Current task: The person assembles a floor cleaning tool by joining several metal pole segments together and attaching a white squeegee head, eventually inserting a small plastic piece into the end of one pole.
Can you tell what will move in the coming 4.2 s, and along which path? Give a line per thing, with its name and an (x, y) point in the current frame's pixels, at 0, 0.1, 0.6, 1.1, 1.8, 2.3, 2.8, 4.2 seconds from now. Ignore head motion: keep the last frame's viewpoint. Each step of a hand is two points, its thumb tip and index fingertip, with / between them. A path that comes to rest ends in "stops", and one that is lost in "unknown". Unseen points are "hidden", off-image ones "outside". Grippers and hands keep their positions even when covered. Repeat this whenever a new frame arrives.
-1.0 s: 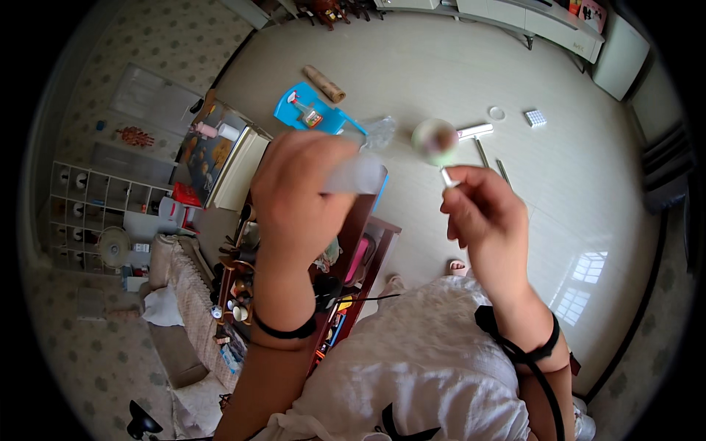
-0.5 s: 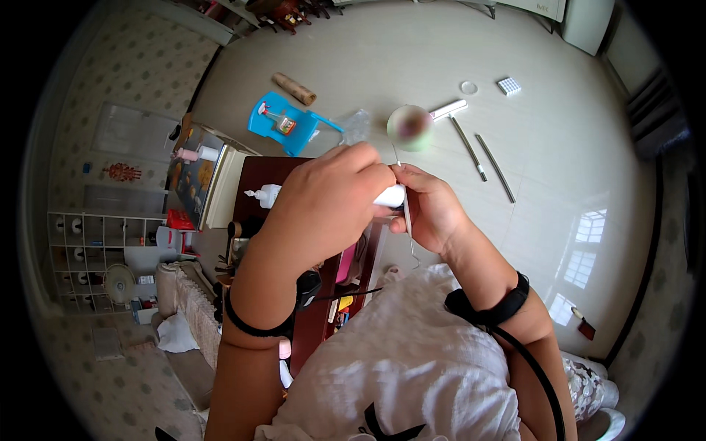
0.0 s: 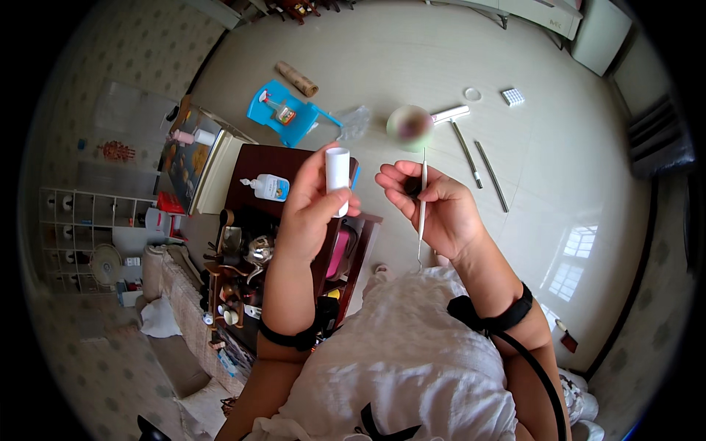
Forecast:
white plastic tube sleeve: (338, 181) (337, 186) (383, 195) (397, 126) (468, 56) (557, 127) (477, 130) (483, 127)
small black plastic plug: (413, 187) (405, 189) (413, 195) (420, 125) (485, 61) (484, 112) (482, 130) (490, 128)
thin metal hook pick: (422, 204) (417, 204) (436, 202) (440, 134) (499, 67) (573, 132) (510, 156) hidden
plain metal pole segment: (492, 175) (492, 175) (492, 175) (492, 175) (492, 175) (492, 175) (492, 175) (507, 149)
left hand: (346, 192)/(336, 148) (348, 209)/(348, 172) (402, 203)/(400, 185) (411, 136)/(412, 118) (482, 67)/(486, 50) (562, 130)/(558, 124) (482, 129)/(480, 130) (490, 131)/(487, 128)
right hand: (419, 185)/(401, 163) (412, 194)/(394, 168) (423, 197)/(406, 184) (429, 125)/(417, 119) (492, 61)/(485, 57) (566, 124)/(560, 129) (511, 157)/(512, 159) (516, 156)/(513, 150)

